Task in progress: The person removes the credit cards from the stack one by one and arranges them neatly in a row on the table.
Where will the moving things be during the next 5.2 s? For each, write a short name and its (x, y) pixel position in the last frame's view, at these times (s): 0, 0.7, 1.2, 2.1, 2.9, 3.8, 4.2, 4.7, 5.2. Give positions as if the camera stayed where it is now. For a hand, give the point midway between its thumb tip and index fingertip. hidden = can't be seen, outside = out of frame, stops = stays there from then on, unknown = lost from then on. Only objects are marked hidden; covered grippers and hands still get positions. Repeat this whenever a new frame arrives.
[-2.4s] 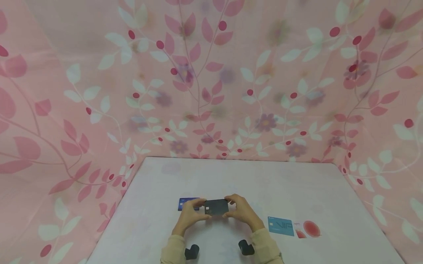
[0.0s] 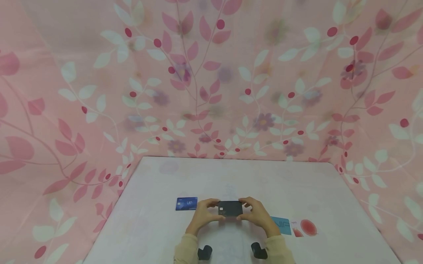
black credit card: (230, 208) (235, 208) (238, 209) (246, 211) (250, 212) stops
left hand: (222, 210) (226, 210) (230, 210) (237, 213) (242, 213) stops
right hand: (236, 211) (242, 210) (245, 211) (253, 213) (257, 215) (259, 216) stops

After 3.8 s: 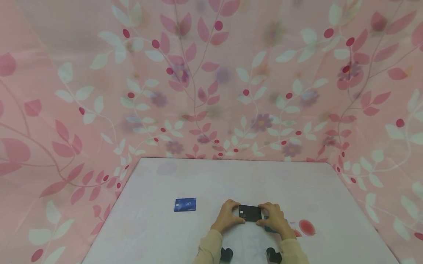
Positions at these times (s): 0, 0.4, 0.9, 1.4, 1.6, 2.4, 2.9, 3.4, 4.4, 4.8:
black credit card: (250, 213) (250, 213) (249, 213) (249, 215) (250, 216) (252, 216) (254, 216) (257, 218) (261, 219) (261, 220)
left hand: (242, 215) (242, 215) (240, 215) (240, 216) (241, 217) (244, 218) (246, 218) (250, 219) (253, 220) (253, 221)
right hand: (257, 217) (257, 217) (258, 218) (258, 219) (259, 219) (260, 219) (263, 220) (266, 222) (270, 224) (270, 223)

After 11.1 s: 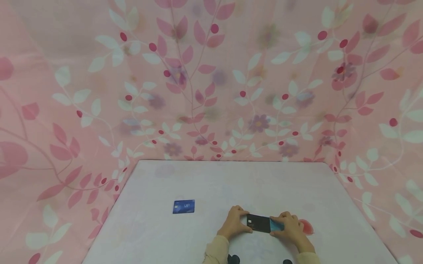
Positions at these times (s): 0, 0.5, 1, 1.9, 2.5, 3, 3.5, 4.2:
right hand: (270, 228) (268, 228) (267, 227) (269, 227) (266, 226) (266, 226) (263, 226) (261, 227)

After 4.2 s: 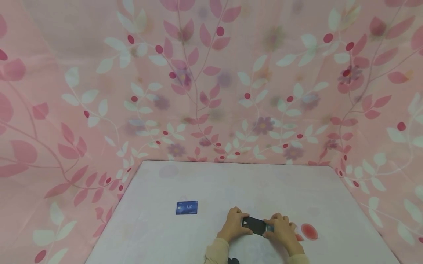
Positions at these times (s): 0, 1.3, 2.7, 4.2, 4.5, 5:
left hand: (250, 226) (248, 226) (246, 226) (217, 215) (206, 214) (191, 212)
right hand: (264, 230) (264, 226) (261, 229) (249, 221) (240, 220) (227, 216)

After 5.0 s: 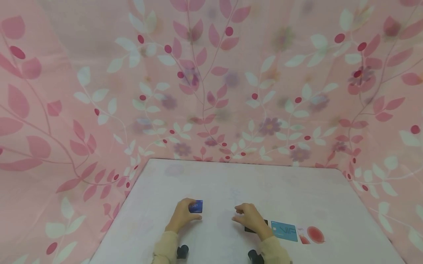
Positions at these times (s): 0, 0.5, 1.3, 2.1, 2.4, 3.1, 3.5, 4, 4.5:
left hand: (196, 211) (187, 211) (183, 209) (183, 209) (184, 208) (184, 208) (184, 207) (184, 210) (183, 211)
right hand: (232, 216) (221, 213) (202, 206) (197, 209) stops

